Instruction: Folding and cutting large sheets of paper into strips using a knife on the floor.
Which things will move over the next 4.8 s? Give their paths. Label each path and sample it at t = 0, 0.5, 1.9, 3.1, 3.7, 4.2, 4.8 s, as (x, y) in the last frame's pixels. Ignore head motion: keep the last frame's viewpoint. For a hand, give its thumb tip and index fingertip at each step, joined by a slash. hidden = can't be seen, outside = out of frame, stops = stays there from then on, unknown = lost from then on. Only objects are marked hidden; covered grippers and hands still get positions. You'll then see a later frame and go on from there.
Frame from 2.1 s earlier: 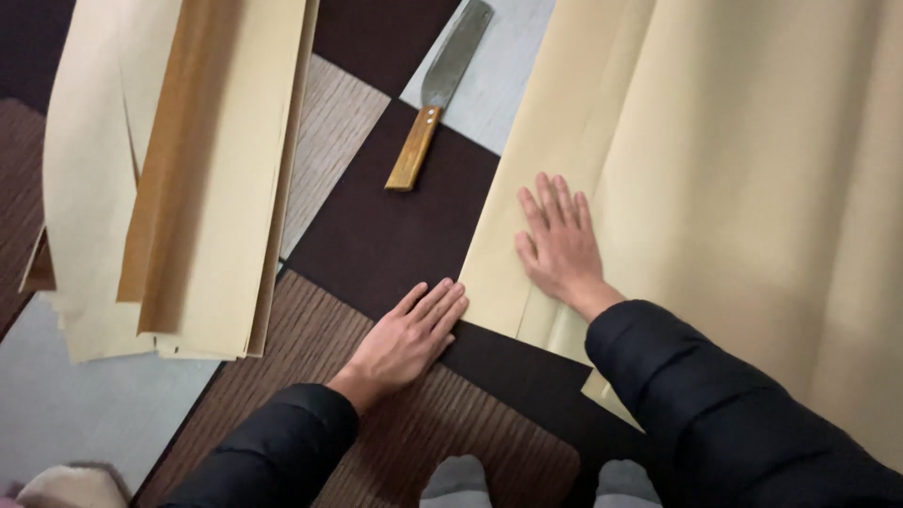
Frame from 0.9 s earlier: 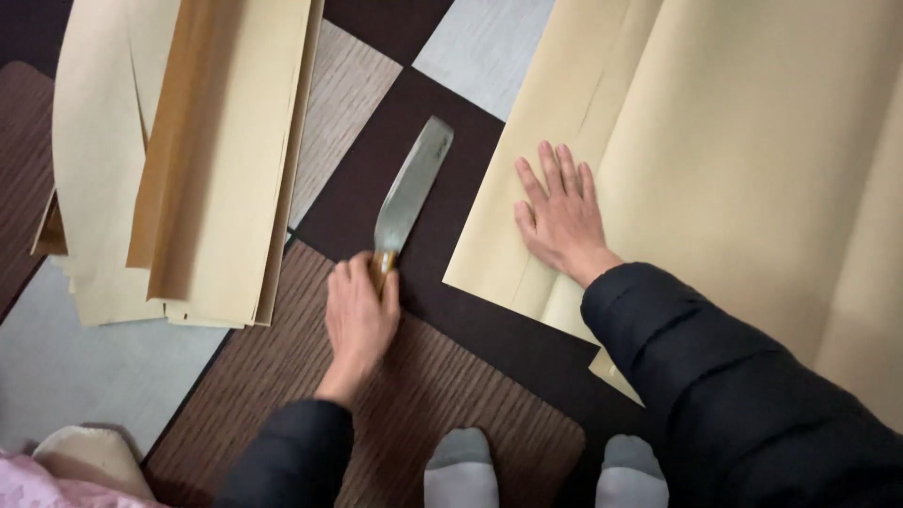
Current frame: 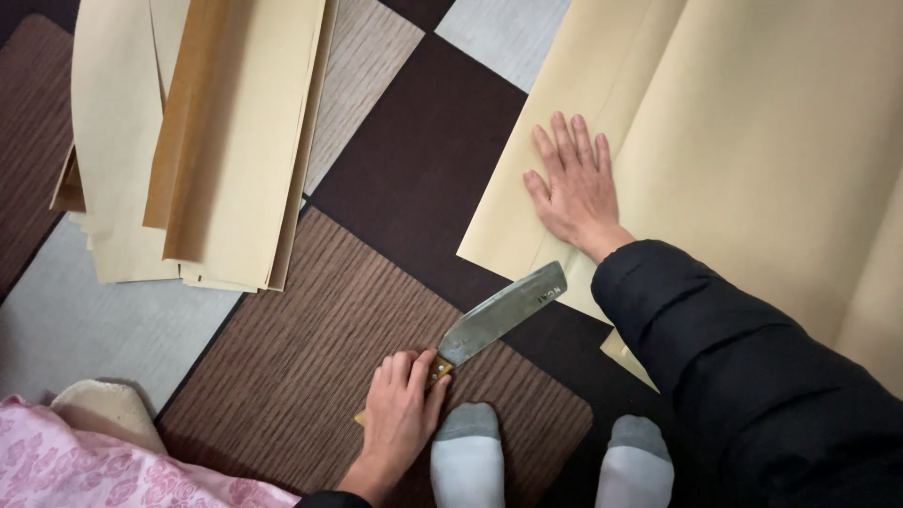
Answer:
wooden-handled steel knife: (463, 341) (459, 344) (448, 301) (437, 313) (439, 288) (441, 262) (447, 238)
left hand: (445, 380)/(430, 350) (448, 382)/(432, 354) (447, 340)/(425, 318) (434, 352)/(412, 328) (435, 323)/(415, 303) (442, 301)/(421, 281) (447, 276)/(426, 256)
right hand: (531, 176)/(540, 129) (528, 178)/(533, 133) (517, 188)/(531, 137) (515, 197)/(529, 143) (515, 198)/(538, 142) stops

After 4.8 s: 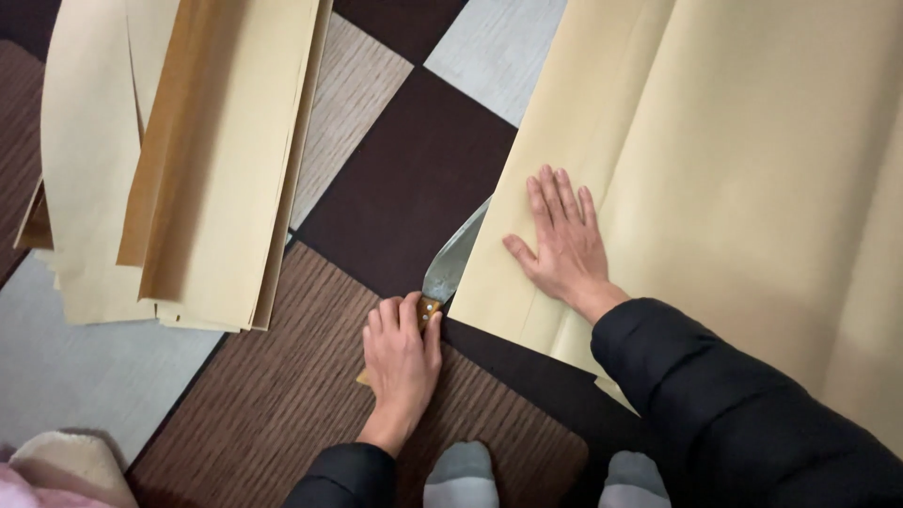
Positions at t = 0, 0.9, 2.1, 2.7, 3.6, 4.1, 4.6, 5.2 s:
wooden-handled steel knife: (443, 278) (471, 194) (484, 187) (481, 204) (503, 139) (512, 125) (524, 92) (551, 18)
left hand: (442, 315)/(421, 295) (466, 231)/(446, 208) (517, 273)/(519, 238) (467, 246)/(451, 219) (496, 183)/(477, 157) (502, 171)/(485, 143) (513, 139)/(497, 112) (538, 71)/(519, 45)
right hand: (507, 240)/(532, 181) (508, 240)/(534, 181) (566, 96)/(574, 50) (571, 97)/(593, 44) (566, 98)/(594, 42) stops

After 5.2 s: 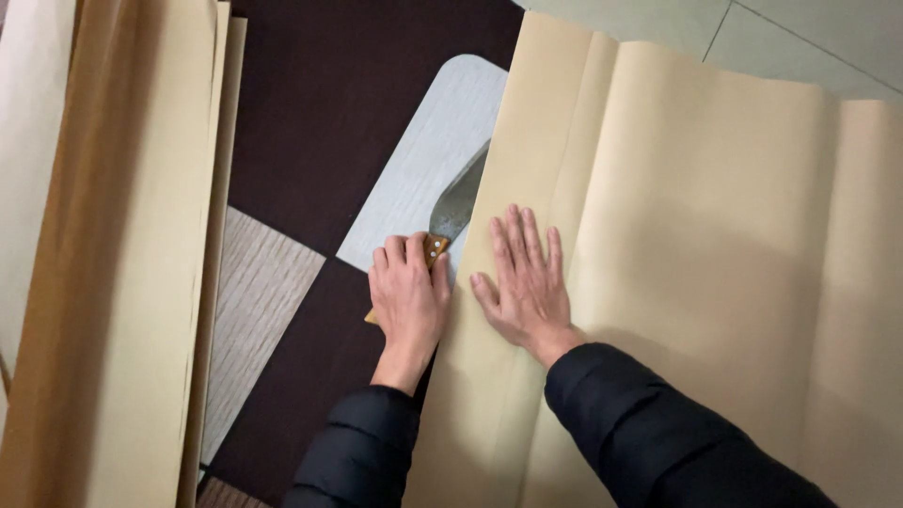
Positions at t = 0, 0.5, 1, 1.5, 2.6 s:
wooden-handled steel knife: (450, 216) (462, 152) (472, 99) (462, 79) (395, 281)
left hand: (448, 260)/(425, 239) (458, 197)/(436, 175) (465, 144)/(444, 121) (460, 129)/(437, 109) (439, 507)/(396, 460)
right hand: (476, 278)/(495, 221) (473, 274)/(492, 216) (468, 271)/(488, 214) (466, 271)/(486, 214) (494, 420)/(486, 385)

